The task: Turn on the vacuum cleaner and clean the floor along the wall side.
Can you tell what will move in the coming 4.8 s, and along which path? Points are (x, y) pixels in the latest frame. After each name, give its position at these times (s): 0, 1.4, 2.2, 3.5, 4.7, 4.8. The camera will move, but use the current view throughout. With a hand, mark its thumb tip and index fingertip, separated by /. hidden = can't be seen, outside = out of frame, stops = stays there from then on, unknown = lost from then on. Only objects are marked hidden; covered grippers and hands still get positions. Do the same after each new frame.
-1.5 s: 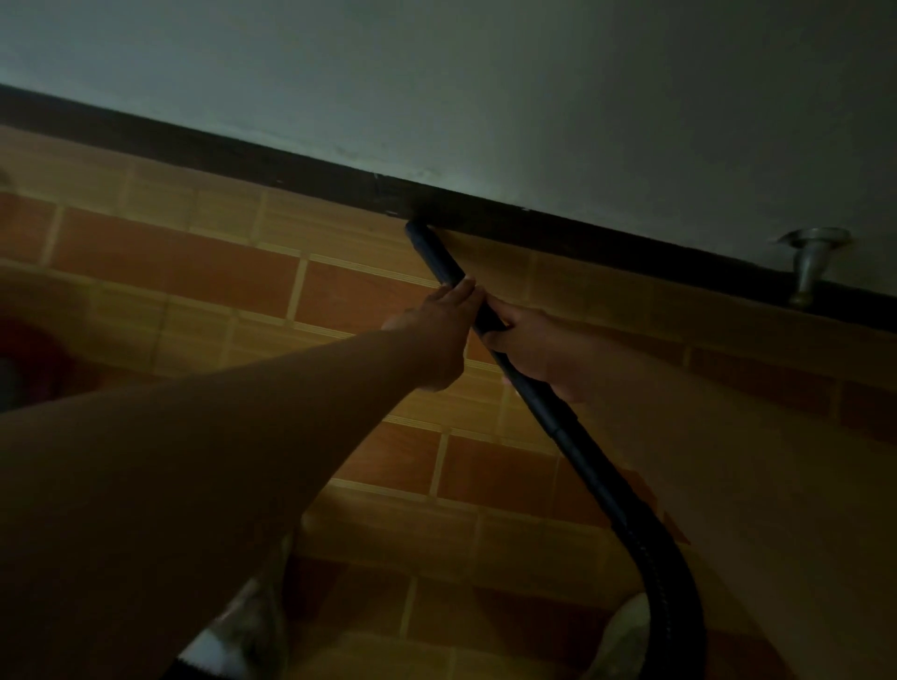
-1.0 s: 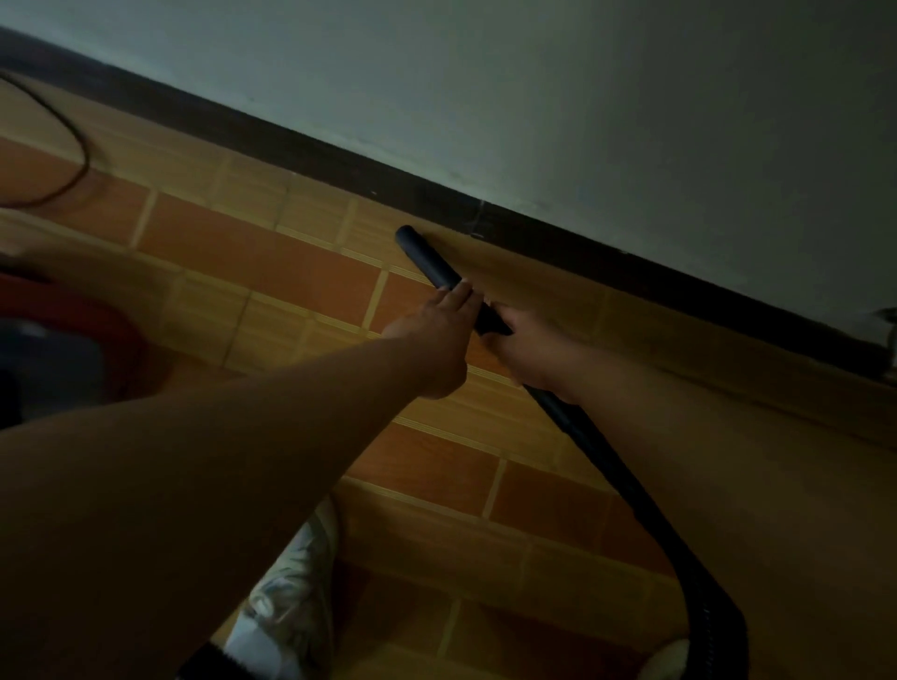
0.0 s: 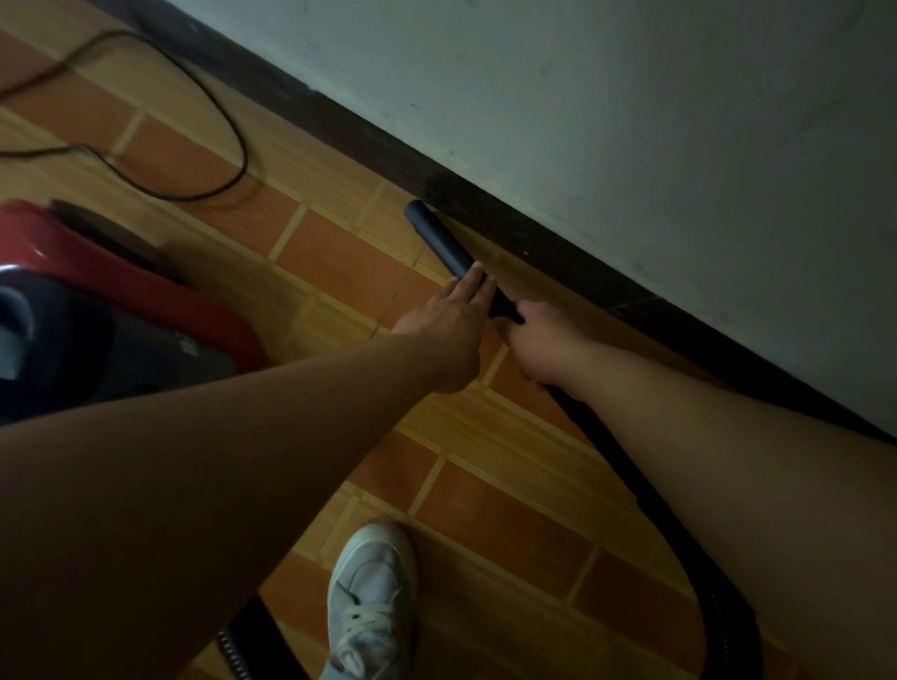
black vacuum wand with hose: (505, 308) (311, 363) hidden hidden hidden hidden
left hand: (459, 349)/(493, 264) (242, 493)/(245, 278) unknown
right hand: (494, 314)/(496, 315) (275, 393)/(314, 339) unknown

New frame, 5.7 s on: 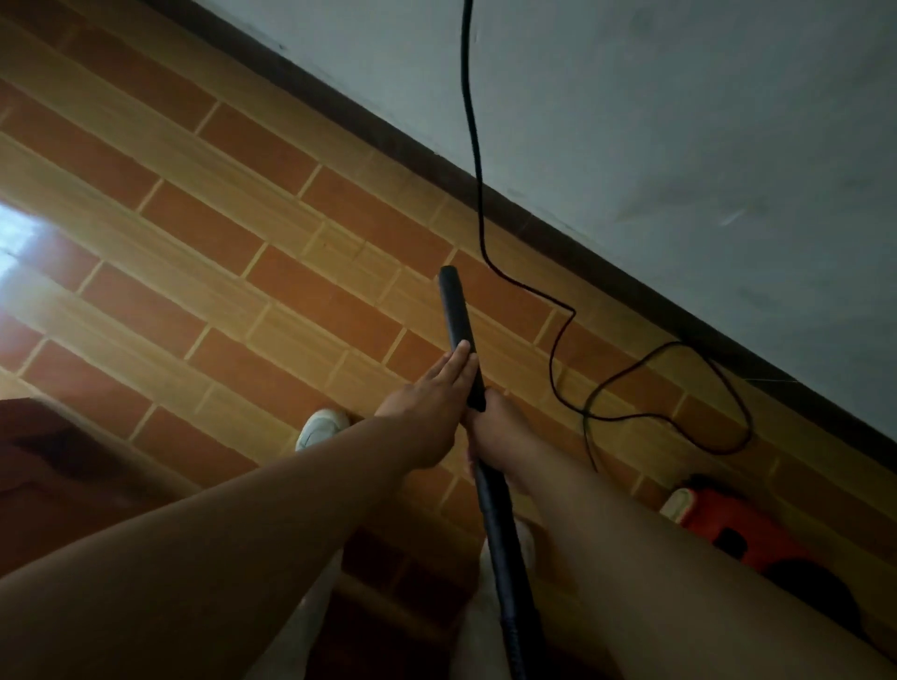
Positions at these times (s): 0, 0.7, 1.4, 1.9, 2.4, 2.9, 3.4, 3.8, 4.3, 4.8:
black vacuum wand with hose: (475, 393) (479, 323) (490, 313) (531, 355) (551, 366) (511, 332) (450, 281) (425, 259) (436, 277) (447, 340)
left hand: (440, 413)/(476, 344) (450, 337)/(480, 290) (457, 326)/(490, 280) (504, 364)/(541, 322) (526, 381)/(565, 334) (482, 339)/(517, 296) (423, 293)/(445, 243) (400, 275)/(416, 223) (405, 290)/(427, 241) (412, 345)/(434, 301)
right hand: (450, 403)/(457, 410) (464, 322)/(465, 334) (477, 310)/(479, 321) (521, 351)/(515, 361) (542, 362)/(534, 371) (499, 331)/(497, 342) (437, 279)/(444, 292) (411, 259)/(419, 273) (423, 279)/(430, 290) (430, 345)/(442, 348)

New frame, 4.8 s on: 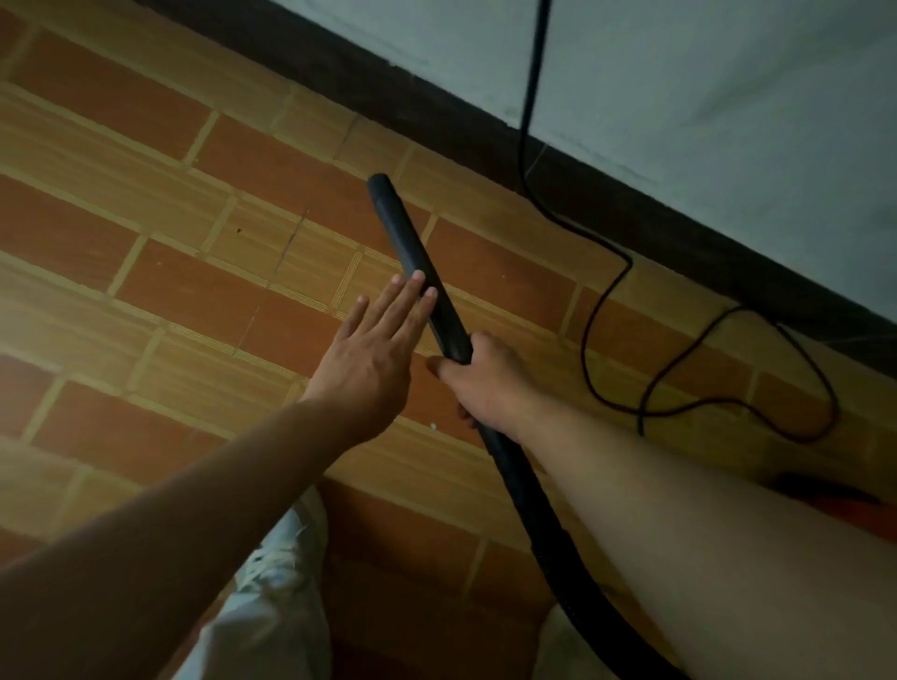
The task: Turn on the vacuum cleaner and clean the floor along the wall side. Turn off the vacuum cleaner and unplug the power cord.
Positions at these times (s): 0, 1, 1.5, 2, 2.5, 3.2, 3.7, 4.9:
black vacuum wand with hose: (454, 345) hidden outside outside outside outside outside outside

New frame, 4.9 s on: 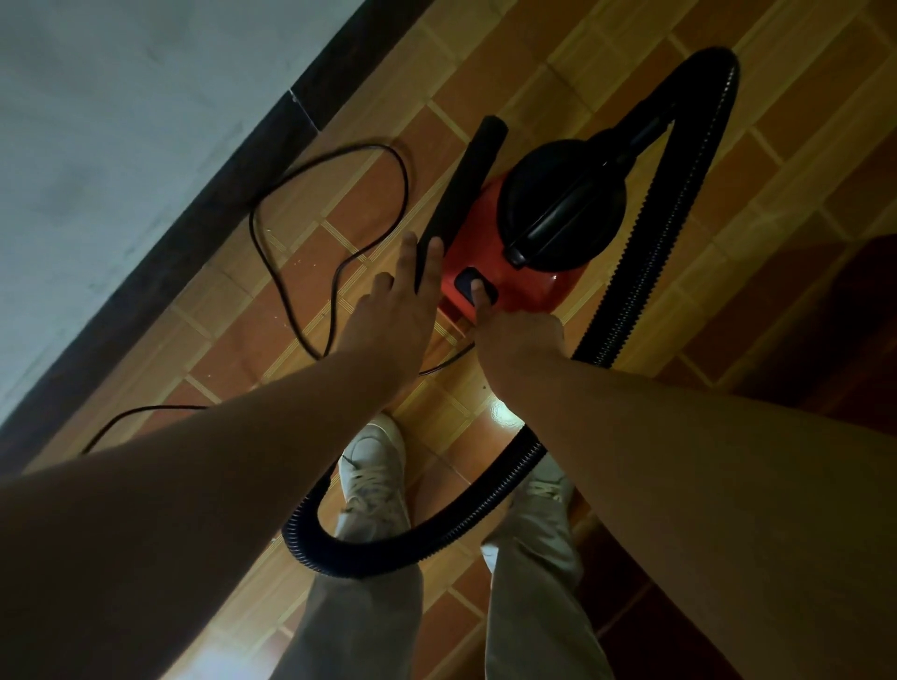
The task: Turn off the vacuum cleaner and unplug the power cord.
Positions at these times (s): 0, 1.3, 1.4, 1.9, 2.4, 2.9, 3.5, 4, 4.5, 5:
black vacuum wand with hose: (425, 266) (404, 249) (393, 245) (341, 246) hidden hidden hidden hidden hidden hidden
left hand: (407, 330)/(436, 235) (397, 349)/(412, 228) (390, 353)/(399, 226) (381, 374)/(267, 208) unknown
right hand: (501, 348)/(475, 269) (456, 314)/(499, 205) (442, 284)/(473, 224) (309, 127)/(329, 131) unknown

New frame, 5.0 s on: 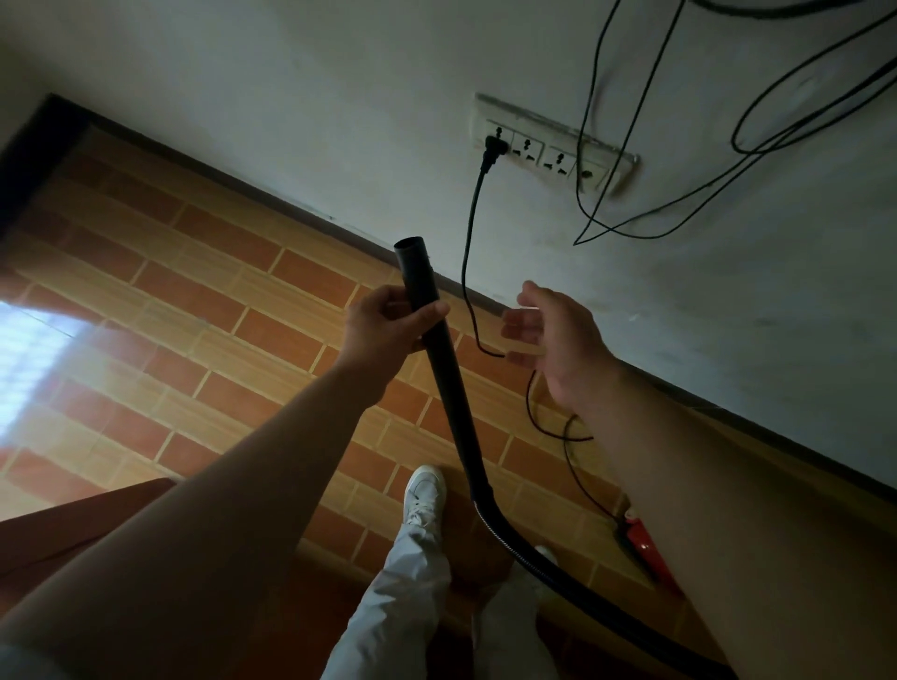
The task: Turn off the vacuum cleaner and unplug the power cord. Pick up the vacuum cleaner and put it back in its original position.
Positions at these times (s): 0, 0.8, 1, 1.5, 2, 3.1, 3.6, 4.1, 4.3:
black vacuum wand with hose: (444, 367) (429, 337) (421, 330) (419, 313) (428, 315) (465, 361) (597, 438) (722, 510) (738, 524)
black power cord with plug: (498, 355) (498, 355) (498, 355) (481, 317) (479, 321) (523, 386) (639, 473) (697, 556) (689, 548)
left hand: (442, 315)/(427, 304) (422, 278)/(402, 279) (411, 271)/(396, 272) (407, 253)/(396, 255) (417, 254)/(402, 255) (474, 307)/(455, 303) (635, 404)/(614, 389) (784, 507)/(764, 481) (816, 526)/(795, 498)
right hand: (524, 286)/(511, 301) (504, 200)/(487, 220) (495, 179)/(480, 196) (491, 164)/(475, 172) (493, 157)/(479, 168) (529, 308)/(516, 319) (704, 455)/(686, 455) (792, 571)/(788, 575) (785, 572)/(783, 570)

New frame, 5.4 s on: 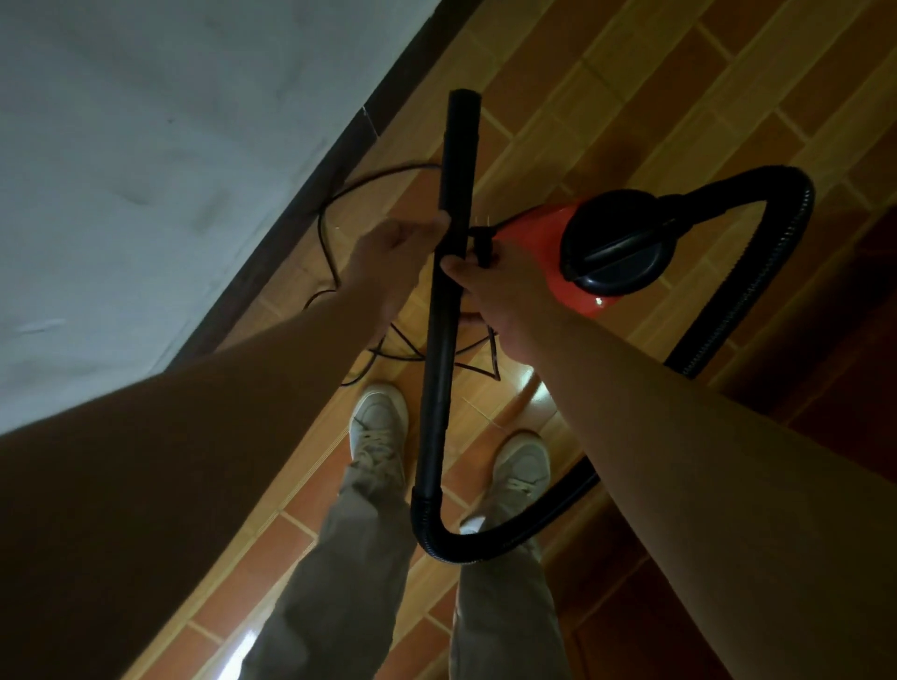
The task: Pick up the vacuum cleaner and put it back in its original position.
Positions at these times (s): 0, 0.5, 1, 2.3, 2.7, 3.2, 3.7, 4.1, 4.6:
black vacuum wand with hose: (446, 294) (438, 301) (427, 316) (450, 309) (482, 297) (505, 279) (523, 266) (535, 279) outside
red canister vacuum cleaner: (586, 252) (586, 252) (586, 252) (586, 252) (586, 252) (570, 260) (575, 263) (579, 272) (738, 350)
black power cord with plug: (406, 329) (381, 316) (381, 315) (388, 249) (426, 253) (438, 238) (461, 231) (478, 236) hidden
left hand: (452, 215)/(440, 239) (395, 371)/(381, 322) (368, 350)/(370, 324) (461, 314)/(434, 293) (501, 316)/(470, 284) (520, 299)/(497, 276) (549, 276)/(522, 253) (565, 293)/(538, 269) unknown
right hand: (444, 263)/(448, 262) (432, 271)/(446, 263) (422, 287)/(434, 277) (449, 281)/(451, 277) (519, 272)/(512, 282) (599, 268)/(631, 230) (642, 223)/(630, 226) (657, 239)/(637, 239) unknown

